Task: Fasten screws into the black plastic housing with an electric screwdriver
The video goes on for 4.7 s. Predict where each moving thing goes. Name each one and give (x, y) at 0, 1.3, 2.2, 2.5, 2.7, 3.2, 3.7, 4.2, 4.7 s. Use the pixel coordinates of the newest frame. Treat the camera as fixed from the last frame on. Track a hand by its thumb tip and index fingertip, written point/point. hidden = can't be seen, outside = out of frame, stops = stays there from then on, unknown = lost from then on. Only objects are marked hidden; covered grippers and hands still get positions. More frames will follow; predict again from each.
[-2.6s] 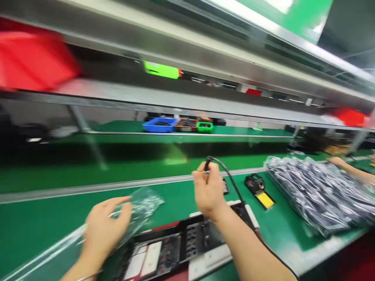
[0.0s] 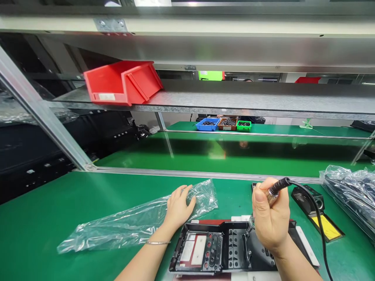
left hand: (193, 197)/(191, 186) (197, 201)/(197, 191) (196, 198)/(192, 182) (199, 203)/(200, 196) (199, 203)/(200, 197) (197, 197)/(187, 179) (201, 202)/(202, 197) (198, 198)/(197, 185) (200, 202)/(201, 196)

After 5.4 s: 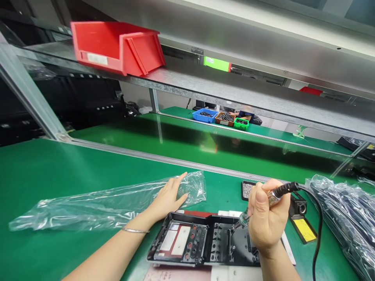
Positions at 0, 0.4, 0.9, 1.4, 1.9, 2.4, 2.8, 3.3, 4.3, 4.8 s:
corded soldering-iron-like tool with clear handle: (263, 205) (263, 205) (265, 204) (265, 205) (263, 204) (264, 204) (263, 204) (263, 195) (251, 203) (253, 198)
left hand: (186, 192)/(186, 175) (187, 195)/(188, 188) (185, 190)/(180, 172) (186, 195)/(185, 190) (185, 193)/(184, 176) (185, 195)/(187, 188) (186, 192)/(184, 174) (188, 196)/(189, 191) (189, 193)/(190, 190) (185, 200)/(186, 195)
right hand: (259, 193)/(260, 190) (258, 194)/(259, 191) (253, 195)/(256, 192) (251, 194)/(254, 190) (249, 194)/(253, 189) (250, 194)/(255, 188) (249, 196)/(252, 189) (257, 186)/(257, 184) (252, 189)/(258, 177) unknown

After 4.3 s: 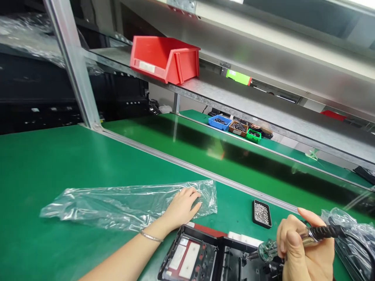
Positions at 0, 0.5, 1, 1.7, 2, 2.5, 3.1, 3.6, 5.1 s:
corded soldering-iron-like tool with clear handle: (291, 242) (292, 236) (292, 231) (294, 237) (291, 235) (292, 240) (289, 234) (291, 241) (291, 244)
left hand: (200, 202)/(201, 199) (195, 209)/(196, 203) (197, 202)/(196, 199) (212, 227)/(218, 228) (215, 228)/(225, 225) (217, 234)/(224, 231) (215, 237)/(224, 230) (217, 236)/(224, 230) (223, 223)/(224, 227)

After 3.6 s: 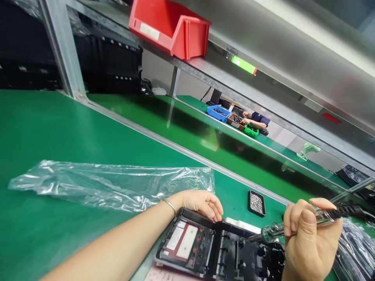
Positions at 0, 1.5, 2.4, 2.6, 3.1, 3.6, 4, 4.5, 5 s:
left hand: (214, 220)/(221, 215) (221, 208)/(220, 212) stops

